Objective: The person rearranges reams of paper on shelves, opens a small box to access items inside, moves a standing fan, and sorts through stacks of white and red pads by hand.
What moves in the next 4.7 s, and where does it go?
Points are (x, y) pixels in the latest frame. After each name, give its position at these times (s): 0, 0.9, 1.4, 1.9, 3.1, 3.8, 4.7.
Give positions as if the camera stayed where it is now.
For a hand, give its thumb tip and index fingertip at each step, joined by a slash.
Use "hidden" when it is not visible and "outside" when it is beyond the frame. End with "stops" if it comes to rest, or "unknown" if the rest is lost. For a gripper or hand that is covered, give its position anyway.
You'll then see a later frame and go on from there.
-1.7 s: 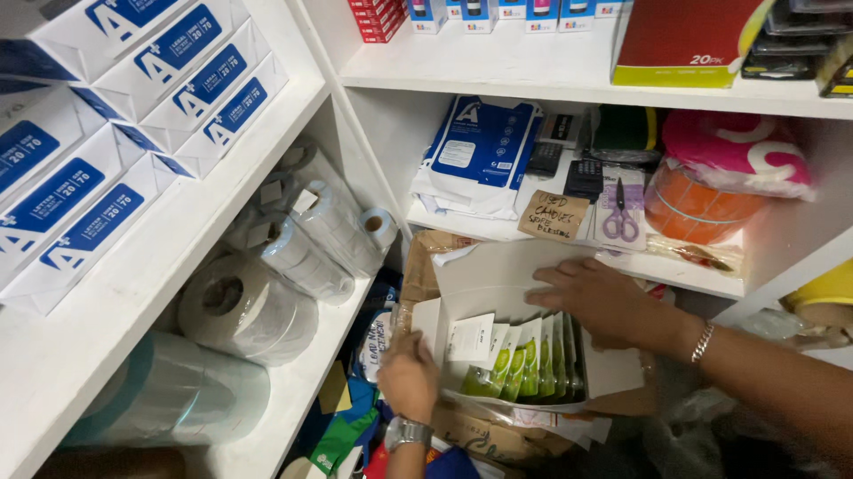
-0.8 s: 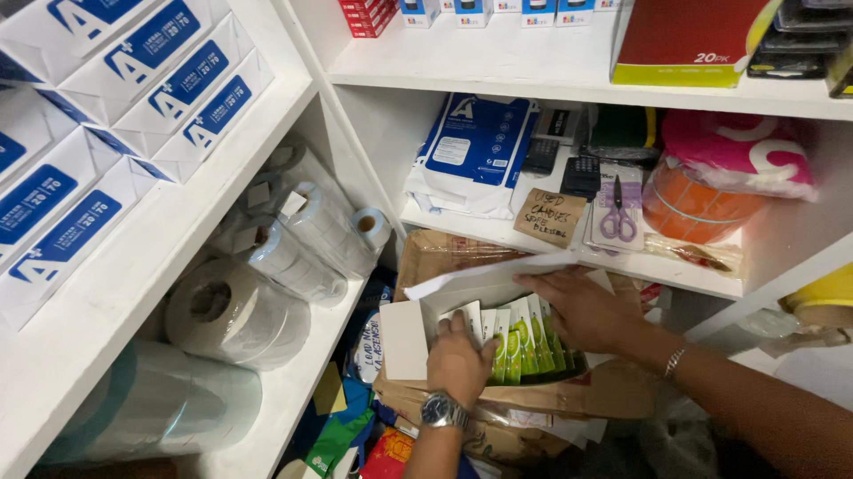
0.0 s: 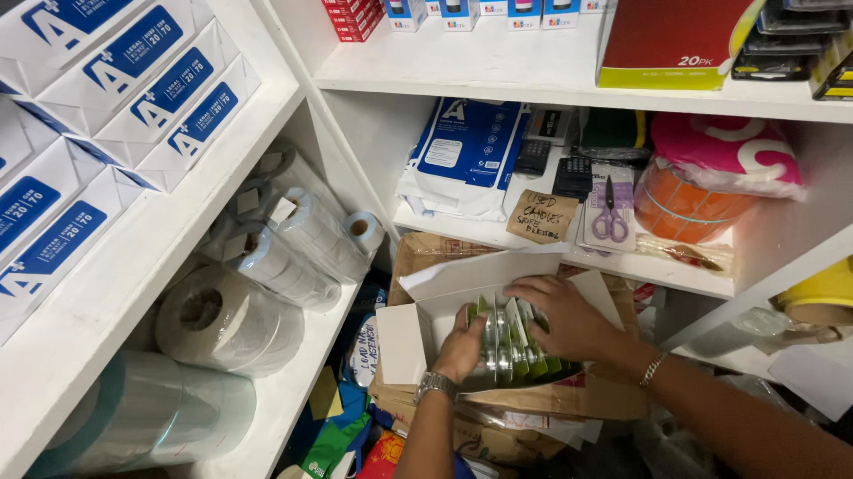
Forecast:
white correction tape box: (493, 330) (497, 324) (499, 327) (496, 329) (498, 307) (492, 312) (494, 317)
left hand: (492, 315)/(475, 312) (470, 309)/(464, 307) (503, 340)/(468, 336) (484, 330)/(466, 318) (464, 329)/(460, 317) (502, 325)/(487, 317) (428, 324)/(440, 332)
right hand: (531, 330)/(505, 298) (535, 295)/(520, 260) (551, 308)/(540, 259) (552, 305)/(535, 286) (518, 308)/(510, 242) (506, 350)/(492, 288) (516, 367)/(497, 334)

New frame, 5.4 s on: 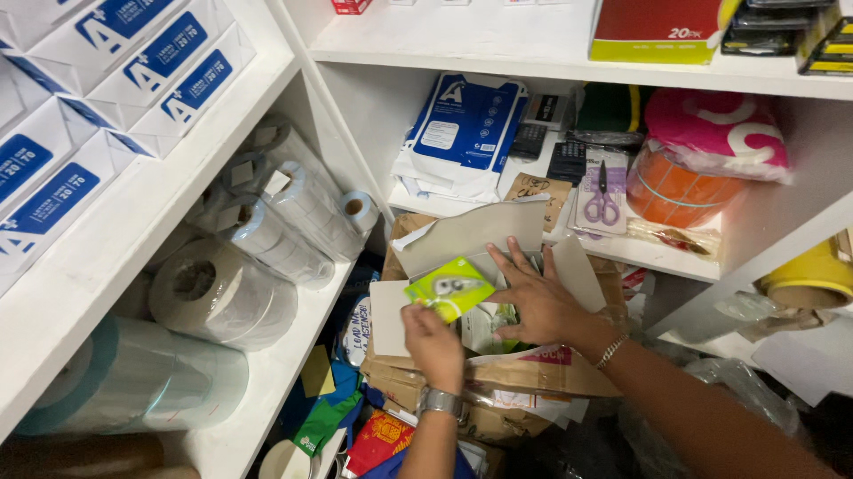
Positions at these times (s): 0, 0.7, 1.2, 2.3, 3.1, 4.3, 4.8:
bunch of green correction tape packs: (496, 327) (513, 322) (519, 330) (509, 334) (508, 331) (515, 337) (515, 337)
green correction tape pack: (449, 289) (464, 294) (480, 307) hidden hidden hidden hidden
left hand: (421, 318)/(435, 320) (458, 308)/(460, 314) (483, 298)/(486, 306) (498, 315)/(482, 303) (497, 306)/(492, 306) (493, 336)/(487, 299) (495, 349)/(480, 342)
right hand: (497, 346)/(489, 313) (516, 314)/(498, 295) (504, 307)/(484, 287) (515, 327)/(513, 306) (509, 326)/(527, 328) (497, 304)/(500, 277) (504, 287)/(500, 263)

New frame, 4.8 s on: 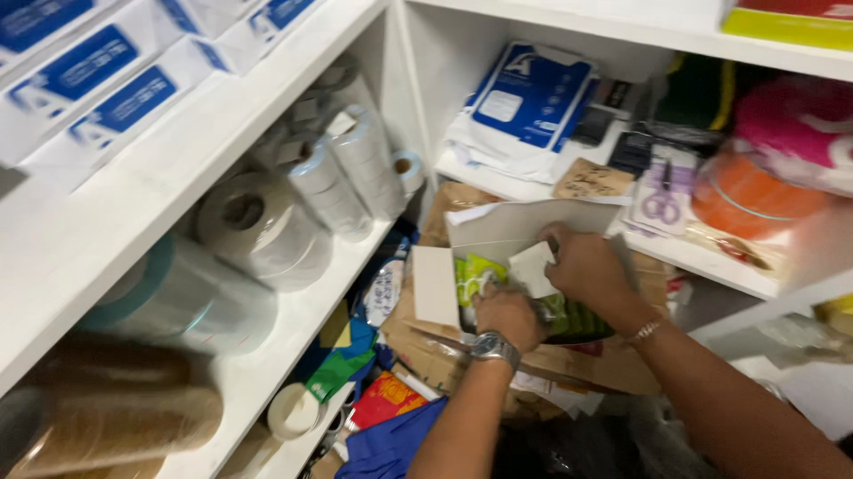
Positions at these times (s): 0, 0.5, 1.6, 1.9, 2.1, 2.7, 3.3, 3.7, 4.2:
bunch of green correction tape packs: (573, 317) (573, 317) (562, 317) (558, 322) (559, 321) (554, 324) (559, 319) (576, 293) (582, 293)
left hand: (538, 328)/(520, 320) (533, 326)/(524, 313) (521, 320)/(522, 291) (515, 309)/(502, 299) (521, 308)/(525, 307) (517, 313)/(517, 296) (486, 273)/(489, 287) (494, 317)/(484, 282) (495, 303)/(489, 279)
right hand: (552, 270)/(551, 245) (548, 271)/(548, 251) (535, 283)/(544, 272) (533, 288)/(552, 281) (538, 288)/(560, 292) (526, 290)/(545, 294) (547, 281)/(566, 283) (534, 281)/(527, 250) (527, 276)/(520, 269)

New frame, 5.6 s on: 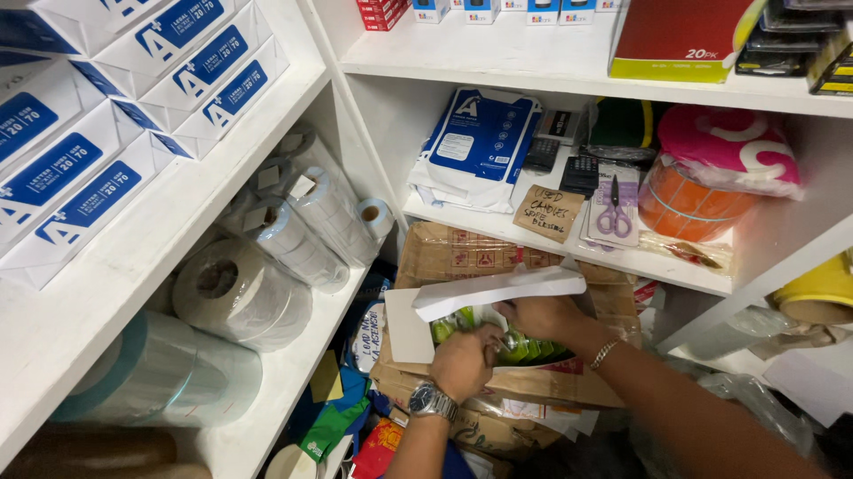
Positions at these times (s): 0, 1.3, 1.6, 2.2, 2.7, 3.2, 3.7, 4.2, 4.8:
bunch of green correction tape packs: (528, 346) (519, 341) (513, 341) (486, 350) (523, 334) (519, 322) (511, 338) stops
left hand: (488, 357)/(505, 342) (470, 316)/(470, 320) (472, 318)/(474, 322) (492, 321)/(491, 298) (477, 323)/(494, 322) (494, 319)/(484, 306) (414, 330)/(387, 290) (456, 338)/(419, 294) (408, 333)/(421, 306)
right hand: (491, 310)/(512, 266) (495, 338)/(503, 317) (499, 334)/(511, 323) (499, 356)/(510, 356) (500, 300)/(488, 286) (532, 272)/(523, 238) (540, 282)/(537, 230) (560, 271)/(550, 284) (561, 312)/(561, 300)

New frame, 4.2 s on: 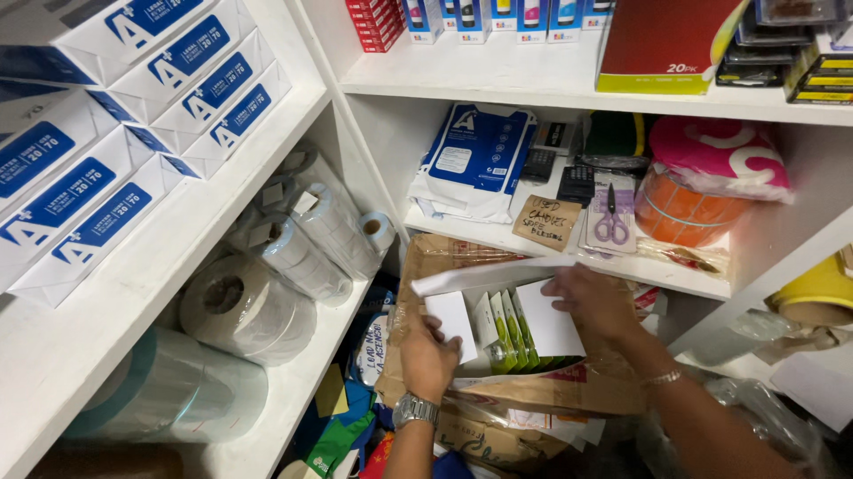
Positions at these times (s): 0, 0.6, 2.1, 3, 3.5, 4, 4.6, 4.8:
left hand: (459, 347)/(422, 305) (412, 343)/(424, 316) (461, 388)/(453, 369) (489, 376)/(478, 346) (473, 356)/(466, 342) (495, 367)/(473, 330) (489, 378)/(495, 356) (468, 379)/(481, 358)
right hand: (560, 279)/(550, 292) (563, 319)/(562, 308) (527, 375)/(524, 363) (526, 377)/(526, 345) (537, 355)/(534, 345) (530, 366)/(530, 342) (537, 390)/(537, 344) (565, 393)/(537, 275)

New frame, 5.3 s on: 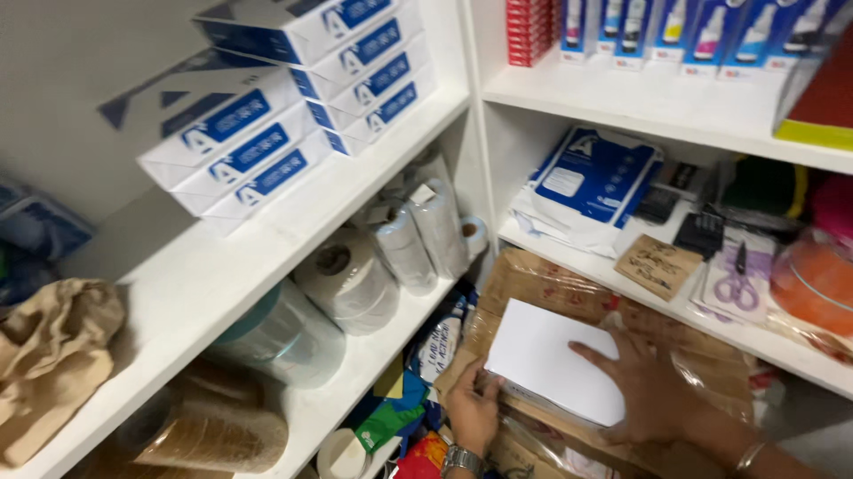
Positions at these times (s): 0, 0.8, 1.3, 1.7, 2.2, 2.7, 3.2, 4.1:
white correction tape box: (560, 366) (483, 319) (145, 208) (102, 254) (106, 240) (106, 220) (75, 228) (69, 226)
crumpled brown paper bundle: (51, 362) (51, 362) (17, 386) (10, 389) (9, 396) (15, 400) (51, 372) (70, 354)
left hand: (500, 386)/(487, 363) (335, 382)/(318, 345) (146, 343)/(116, 335) (112, 377)/(103, 354) (127, 400)/(76, 343) (121, 408)/(77, 356) outside (49, 360)/(12, 307)
right hand: (600, 452)/(572, 350) (558, 378)/(493, 266) (80, 274)/(85, 105) outside/(41, 187) outside/(80, 205) outside/(41, 182) (102, 347)/(83, 309) (71, 433)/(53, 400)

